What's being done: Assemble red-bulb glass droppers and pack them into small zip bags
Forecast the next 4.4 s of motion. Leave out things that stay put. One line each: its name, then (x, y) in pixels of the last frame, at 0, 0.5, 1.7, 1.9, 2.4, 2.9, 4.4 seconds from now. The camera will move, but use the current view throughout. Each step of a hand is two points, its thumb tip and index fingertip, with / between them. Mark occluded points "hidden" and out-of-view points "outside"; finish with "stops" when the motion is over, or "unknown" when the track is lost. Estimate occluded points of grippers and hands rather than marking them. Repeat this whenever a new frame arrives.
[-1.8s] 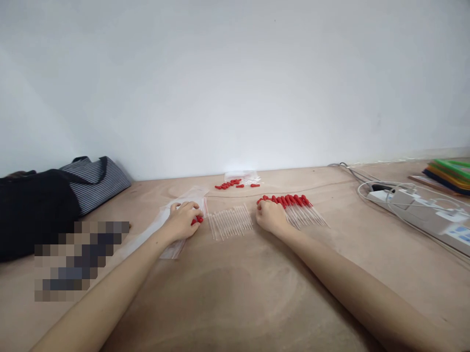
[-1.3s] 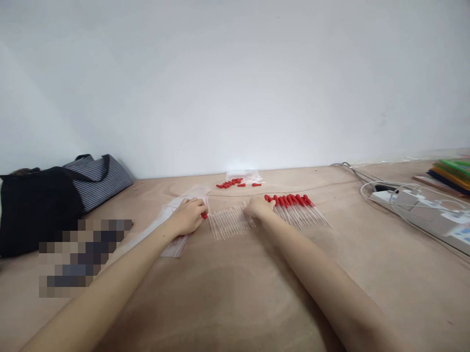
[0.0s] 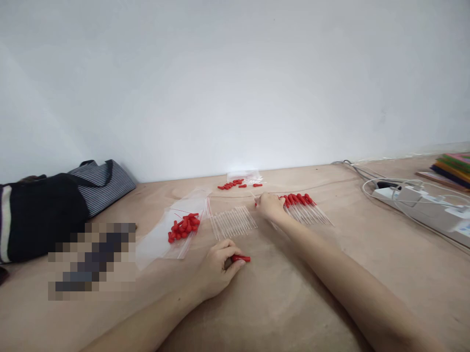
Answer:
red rubber bulb: (242, 258) (238, 245) (240, 257) (240, 259) (239, 254) (238, 254) hidden
glass dropper tube: (257, 202) (259, 244) (256, 255) (256, 257) (255, 253) (254, 253) hidden
left hand: (243, 261)/(247, 262) (242, 248)/(246, 248) (248, 258)/(251, 256) (250, 259)/(252, 258) (249, 258)/(251, 254) (251, 258)/(252, 256) (197, 226)/(200, 229)
right hand: (257, 200)/(260, 202) (269, 248)/(262, 252) (262, 255)/(255, 261) (260, 256)/(254, 267) (258, 254)/(256, 265) (258, 255)/(253, 263) (250, 216)/(252, 214)

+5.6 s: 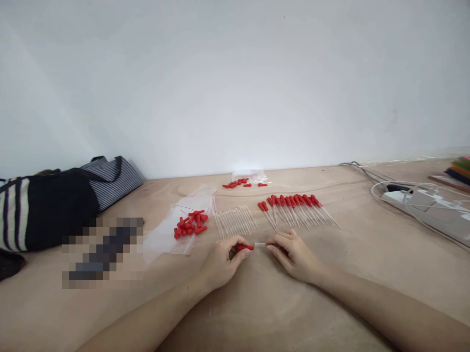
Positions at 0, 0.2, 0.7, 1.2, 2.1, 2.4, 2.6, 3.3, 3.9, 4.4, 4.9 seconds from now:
red rubber bulb: (245, 247) (246, 246) (244, 246) (245, 253) (244, 260) (247, 252) (262, 211) (271, 202) hidden hidden hidden
glass dropper tube: (263, 244) (262, 246) (261, 248) (261, 253) (260, 258) (261, 254) (274, 223) (278, 214) hidden hidden hidden
red rubber bulb: hidden hidden hidden hidden hidden hidden hidden hidden (201, 222) (237, 243) (241, 245)
glass dropper tube: hidden hidden hidden hidden hidden hidden hidden hidden (250, 214) (259, 212) (258, 247)
left hand: (249, 250)/(251, 251) (248, 249)/(250, 250) (250, 250)/(251, 250) (253, 256)/(253, 255) (257, 262)/(255, 270) (255, 257)/(255, 249) (239, 239)/(239, 227) (202, 224)/(201, 224) (204, 223)/(206, 226) (239, 246)/(242, 239) (248, 250)/(249, 249)
right hand: (270, 247)/(266, 251) (268, 248)/(264, 254) (268, 252)/(262, 257) (268, 253)/(264, 261) (264, 259)/(268, 271) (269, 258)/(265, 264) (276, 226)/(273, 229) (274, 209)/(276, 208) (248, 217)/(254, 215) (262, 220)/(263, 224) (269, 254)/(260, 255)

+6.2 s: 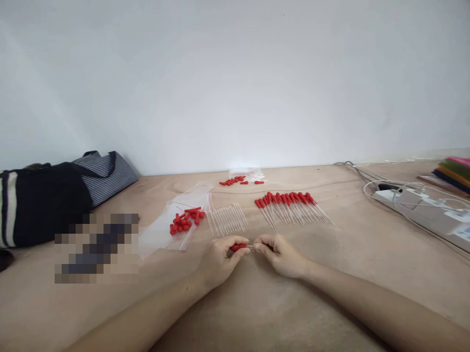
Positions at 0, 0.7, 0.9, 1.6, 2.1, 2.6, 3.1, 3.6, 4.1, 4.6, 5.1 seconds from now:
red rubber bulb: (238, 247) (244, 247) (243, 246) (247, 237) (277, 198) hidden hidden hidden hidden hidden hidden
glass dropper tube: (253, 245) (258, 246) (258, 246) (263, 241) hidden hidden hidden hidden hidden hidden hidden
red rubber bulb: hidden hidden hidden hidden hidden (194, 217) (220, 230) (238, 237) (237, 241) (238, 245) (240, 249)
glass dropper tube: hidden hidden hidden hidden hidden (243, 211) (242, 208) (257, 235) (253, 242) (253, 244) (253, 247)
left hand: (246, 250)/(249, 243) (242, 248)/(249, 248) (242, 248)/(246, 246) (244, 255)/(244, 230) (194, 216)/(196, 213) (203, 217)/(195, 220) (222, 232)/(220, 234) (242, 242)/(245, 240) (242, 243)/(245, 244) (244, 246)/(246, 250) (246, 250)/(247, 252)
right hand: (255, 247)/(255, 257) (263, 244)/(264, 254) (262, 245)/(263, 255) (267, 240)/(267, 247) (276, 207)/(277, 204) (243, 213)/(249, 213) (242, 210)/(246, 215) (266, 240)/(259, 241) (258, 246)/(259, 252) (258, 245)/(256, 250) (253, 249)/(260, 260)

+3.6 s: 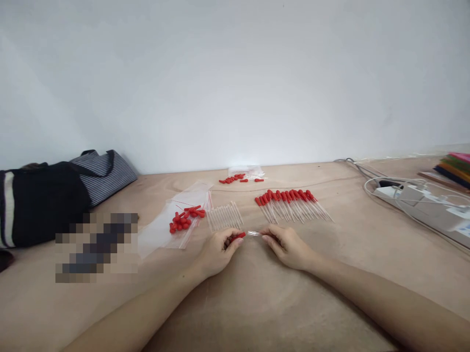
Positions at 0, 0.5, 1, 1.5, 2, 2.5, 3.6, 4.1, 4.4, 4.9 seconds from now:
red rubber bulb: (238, 236) (237, 239) (237, 243) (239, 248) (241, 231) (252, 201) stops
glass dropper tube: (257, 234) (253, 240) (253, 242) (252, 246) (254, 234) hidden hidden hidden hidden hidden
red rubber bulb: hidden hidden hidden hidden hidden (197, 216) (237, 217) (248, 226) (239, 218) (238, 220)
glass dropper tube: hidden hidden hidden hidden hidden hidden (257, 208) (258, 219) (258, 216) (253, 220)
left hand: (241, 241)/(245, 238) (242, 241)/(245, 243) (243, 245)/(246, 248) (246, 249)/(247, 251) (246, 233)/(247, 227) (203, 217)/(202, 216) (232, 217)/(234, 216) (252, 230)/(255, 224) (240, 219)/(245, 216) (243, 223)/(246, 220)
right hand: (265, 238)/(259, 240) (258, 244)/(258, 250) (258, 243)/(255, 248) (253, 248)/(260, 258) (259, 236)/(257, 240) (256, 209)/(255, 206) (256, 213)/(256, 219) (256, 219)/(256, 224) (262, 219)/(258, 219) (258, 223)/(254, 225)

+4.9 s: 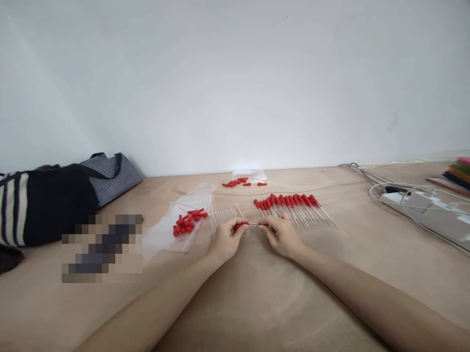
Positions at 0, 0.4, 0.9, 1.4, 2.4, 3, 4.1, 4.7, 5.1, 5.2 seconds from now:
red rubber bulb: (242, 224) (240, 226) (242, 230) (242, 230) (252, 203) hidden (252, 203) stops
red rubber bulb: hidden hidden hidden hidden (203, 213) (211, 212) (237, 229) (238, 234) stops
glass dropper tube: hidden hidden hidden hidden hidden (238, 212) (253, 231) (252, 233) stops
left hand: (247, 226)/(249, 224) (245, 226)/(249, 226) (247, 230)/(250, 230) (248, 230)/(250, 228) (205, 213)/(206, 213) (219, 215)/(218, 208) (243, 231)/(244, 229) (244, 233)/(246, 232) (246, 235)/(248, 235) (247, 235)/(248, 236)
right hand: (261, 227)/(258, 229) (262, 227)/(258, 231) (259, 229)/(256, 232) (256, 229)/(250, 231) (253, 210)/(254, 208) (243, 209)/(244, 211) (259, 233)/(251, 234) (260, 236)/(253, 237) (264, 234)/(254, 237) (260, 235)/(252, 238)

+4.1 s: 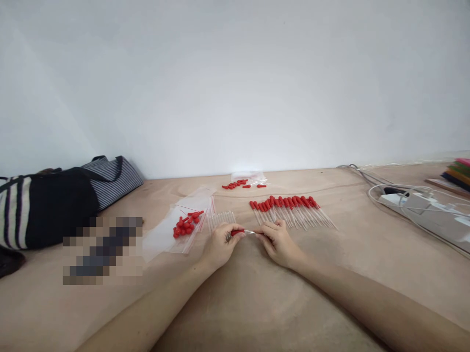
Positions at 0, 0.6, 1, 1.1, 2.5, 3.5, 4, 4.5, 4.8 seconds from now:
red rubber bulb: (236, 232) (237, 237) (240, 237) (240, 239) (240, 235) (248, 206) (244, 209) stops
glass dropper tube: (253, 233) (251, 235) (252, 235) (252, 237) (253, 234) hidden hidden (255, 220) (255, 220)
red rubber bulb: hidden hidden hidden hidden hidden hidden (197, 215) (228, 221) (242, 233)
glass dropper tube: hidden hidden hidden hidden hidden hidden (234, 221) (255, 210) (262, 227)
left hand: (243, 233)/(244, 231) (244, 235)/(246, 234) (246, 237)/(248, 237) (246, 237)/(248, 238) (245, 236)/(247, 238) (195, 213)/(198, 212) (198, 214)/(199, 217) (227, 223)/(232, 219) (242, 235)/(248, 235)
right hand: (259, 235)/(251, 236) (260, 238)/(253, 239) (264, 236)/(254, 239) (260, 237)/(252, 240) (256, 234)/(251, 240) (256, 214)/(256, 211) (232, 223)/(238, 219) (254, 213)/(254, 218) (267, 232)/(259, 230)

